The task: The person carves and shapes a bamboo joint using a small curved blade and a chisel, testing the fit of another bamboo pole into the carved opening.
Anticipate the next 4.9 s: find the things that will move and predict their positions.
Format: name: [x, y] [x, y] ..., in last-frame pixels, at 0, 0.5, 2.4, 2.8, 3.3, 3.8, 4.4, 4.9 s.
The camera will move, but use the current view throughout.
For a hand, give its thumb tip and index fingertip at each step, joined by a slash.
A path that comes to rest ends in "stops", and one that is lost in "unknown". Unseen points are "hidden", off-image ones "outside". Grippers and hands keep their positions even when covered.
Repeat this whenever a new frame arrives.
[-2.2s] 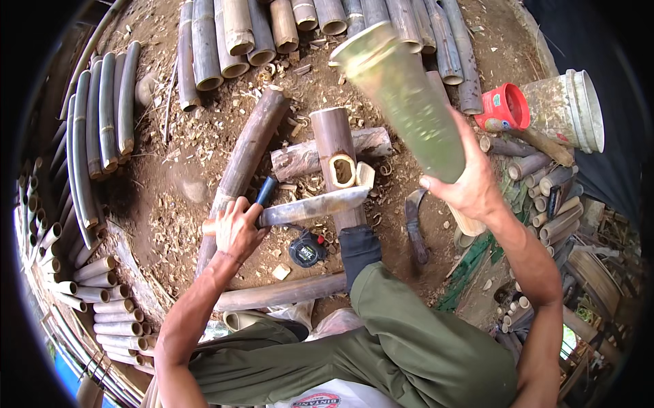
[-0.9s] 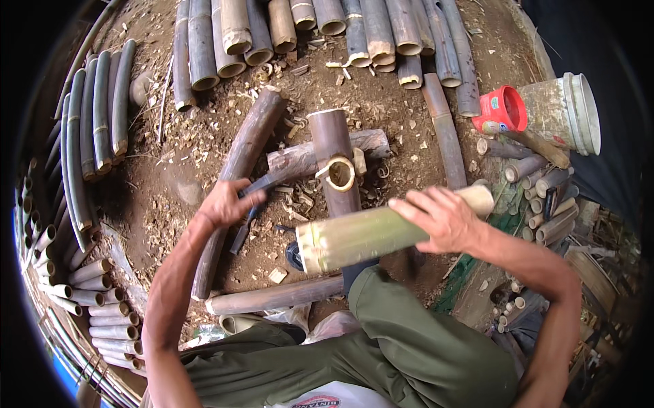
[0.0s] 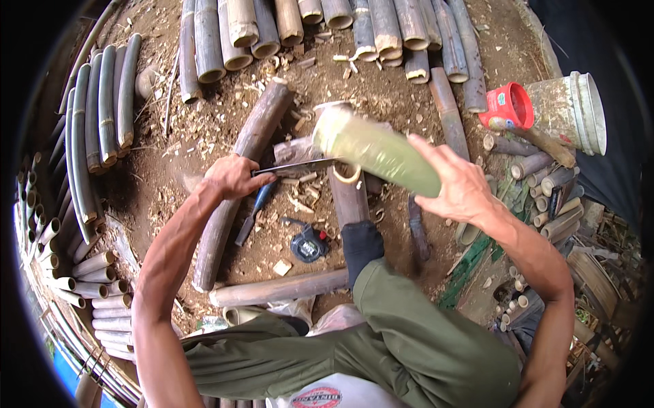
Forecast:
thick green bamboo mallet: [388, 157] [396, 232] [387, 225] stops
machete with wooden handle: [281, 168] [205, 130] [216, 134] stops
long brown bamboo pole: [241, 158] [241, 158] [460, 21] [434, 33] stops
black tape measure: [308, 245] [308, 245] [308, 245] [308, 245] [317, 236] [234, 173] [227, 169] [227, 169]
curved carving knife with dark handle: [417, 226] [417, 226] [417, 226] [417, 219] [424, 217] [448, 192] [396, 166] [352, 203]
left hand: [274, 179]/[250, 184] [198, 163]/[183, 158] [299, 292]/[293, 267] [304, 274]/[286, 252] [304, 241]/[306, 211] [233, 180]/[229, 153] [380, 175]/[407, 176] [353, 216]/[348, 218]
right hand: [425, 196]/[419, 134] [408, 256]/[416, 240] [461, 67]/[478, 56] [417, 222]/[432, 208] [415, 227]/[429, 218] [436, 207]/[439, 180] [410, 189]/[406, 176] [350, 231]/[353, 208]

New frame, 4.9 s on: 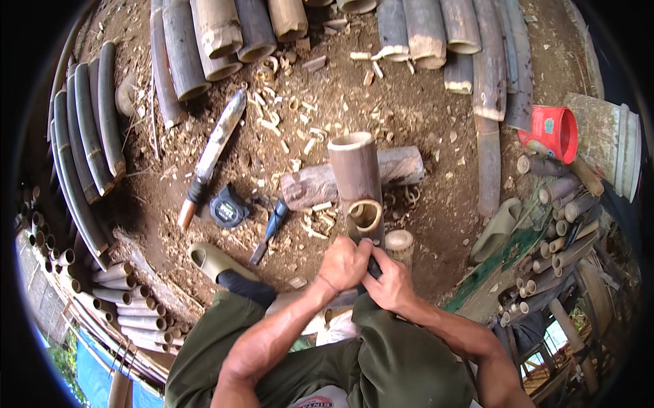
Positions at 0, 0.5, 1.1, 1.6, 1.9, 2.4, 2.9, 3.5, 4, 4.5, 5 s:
curved carving knife with dark handle: [366, 255] [411, 217] [382, 259] [364, 236] [321, 267] [362, 245] [369, 259] [367, 260] [362, 268] [331, 255] [338, 165]
left hand: [366, 253]/[361, 254] [368, 215]/[384, 219] [373, 312]/[361, 276] [325, 247]/[323, 242] [317, 291]/[305, 279] [326, 254]/[328, 243] [343, 293]/[338, 280] [344, 295]/[337, 276] [344, 301]/[337, 281] [332, 274]/[322, 265] [358, 202]/[351, 197]
right hand: [362, 272]/[366, 246] [399, 243]/[404, 235] [375, 260]/[368, 262] [376, 217]/[357, 217] [319, 248]/[316, 268] [375, 232]/[351, 233] [364, 254]/[356, 260] [365, 252]/[357, 256] [359, 256]/[354, 263] [325, 249]/[328, 253] [383, 208]/[367, 207]

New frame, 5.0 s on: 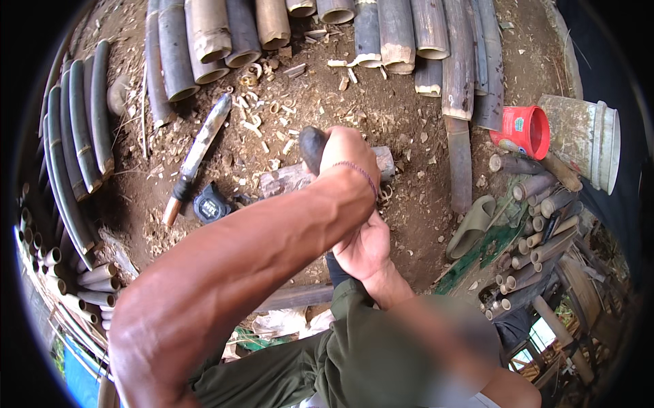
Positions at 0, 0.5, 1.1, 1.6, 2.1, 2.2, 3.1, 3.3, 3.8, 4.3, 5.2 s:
curved carving knife with dark handle: [319, 158] [374, 249] [389, 174] [372, 208] [386, 230] [381, 240] [377, 220] [373, 212] [378, 196] [306, 249] [341, 226]
left hand: [336, 191]/[330, 186] [386, 260]/[364, 262] [339, 195]/[363, 191] [351, 204]/[371, 200] [373, 222]/[394, 219] [372, 226]/[391, 222] [374, 207]/[385, 219] [359, 199]/[375, 207] [344, 217]/[372, 223] [308, 273]/[298, 261] [307, 224]/[306, 220]
right hand: [361, 200]/[345, 197] [376, 263]/[372, 236] [362, 210]/[374, 209] [379, 226]/[378, 217] [405, 241]/[406, 236] [397, 249]/[393, 238] [388, 233]/[377, 210] [383, 222]/[386, 215] [370, 212]/[374, 204] [303, 234]/[305, 249] [352, 221]/[334, 216]

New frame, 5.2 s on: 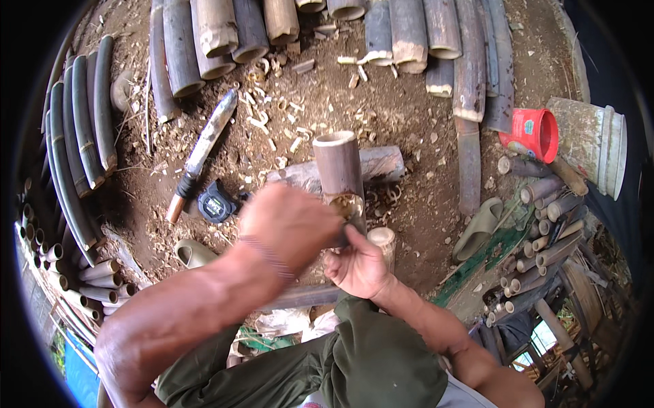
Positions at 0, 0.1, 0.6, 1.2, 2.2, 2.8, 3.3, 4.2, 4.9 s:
curved carving knife with dark handle: [339, 233] [307, 251] [350, 265] [312, 261] [305, 237] [320, 253] [375, 226] [375, 187] [348, 253]
left hand: [304, 233]/[303, 228] [267, 254]/[270, 241] [354, 290]/[345, 278] [274, 283]/[277, 265] [283, 248]/[277, 242] [311, 281]/[287, 279] [383, 216]/[386, 239] [336, 206]/[354, 199] [348, 245]/[343, 261]
right hand: [351, 226]/[333, 222] [331, 246]/[312, 245] [348, 248]/[346, 248] [326, 255]/[311, 254] [306, 231]/[296, 232] [325, 265]/[310, 253] [388, 247]/[385, 225] [374, 207]/[380, 203] [347, 269]/[346, 243]

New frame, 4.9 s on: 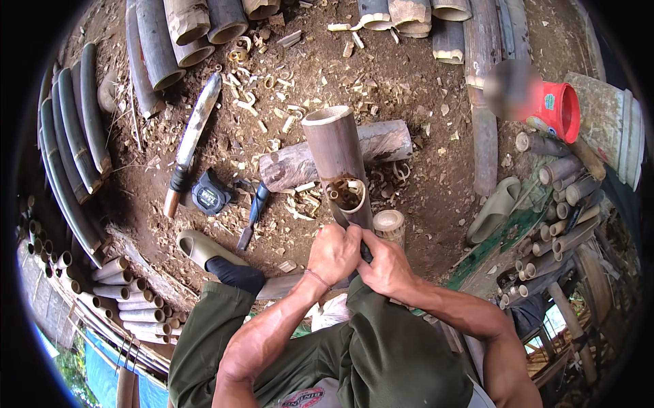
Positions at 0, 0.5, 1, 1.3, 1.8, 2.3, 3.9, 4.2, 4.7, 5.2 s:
curved carving knife with dark handle: [356, 239] [367, 235] [374, 240] [355, 244] [366, 227] [380, 148] [308, 231] [314, 250] [369, 248] [320, 250]
left hand: [356, 230]/[350, 247] [367, 214]/[377, 223] [373, 223]/[388, 221] [353, 226]/[356, 235] [365, 214]/[371, 227] [330, 191]/[361, 192] [273, 235]/[276, 222] [296, 272]/[298, 252] [380, 275]/[362, 250] [287, 277]/[288, 254]
right hand: [355, 255]/[354, 227] [376, 258]/[371, 225] [398, 259]/[392, 239] [356, 262]/[355, 231] [374, 249]/[370, 219] [363, 192]/[373, 184] [340, 218]/[315, 221] [325, 239]/[320, 249] [360, 217]/[360, 234] [332, 239]/[320, 240]

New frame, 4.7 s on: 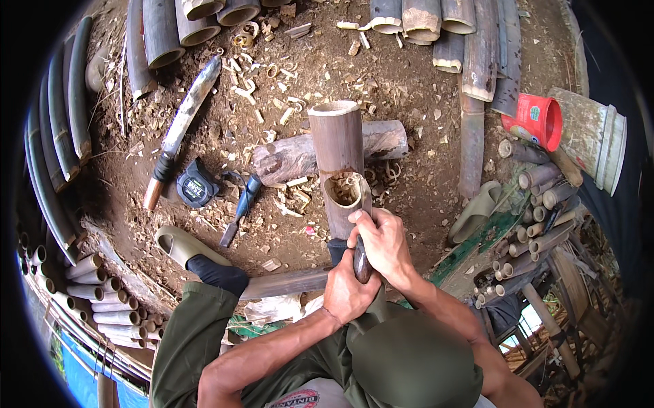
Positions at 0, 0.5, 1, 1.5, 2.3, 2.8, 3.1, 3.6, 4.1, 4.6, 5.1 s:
curved carving knife with dark handle: [363, 245] [315, 247] [360, 245] [407, 229] [352, 240] [349, 230] [382, 197] [389, 142] [422, 229] [448, 199] [422, 197]
left hand: [373, 272]/[353, 247] [279, 275]/[281, 251] [365, 280]/[350, 258] [412, 293]/[404, 239] [351, 221]/[351, 237] [357, 217]/[348, 223] [387, 190]/[396, 199] [325, 191]/[361, 175] [411, 278]/[396, 240] [327, 212]/[299, 177] [368, 206]/[333, 174]
right hand: [357, 214]/[354, 231] [330, 235]/[314, 236] [356, 224]/[351, 229] [398, 263]/[402, 220] [356, 259]/[356, 223] [352, 252]/[355, 220] [399, 213]/[399, 194] [366, 184]/[370, 179] [436, 222]/[422, 214] [431, 206]/[439, 177] [388, 204]/[399, 178]

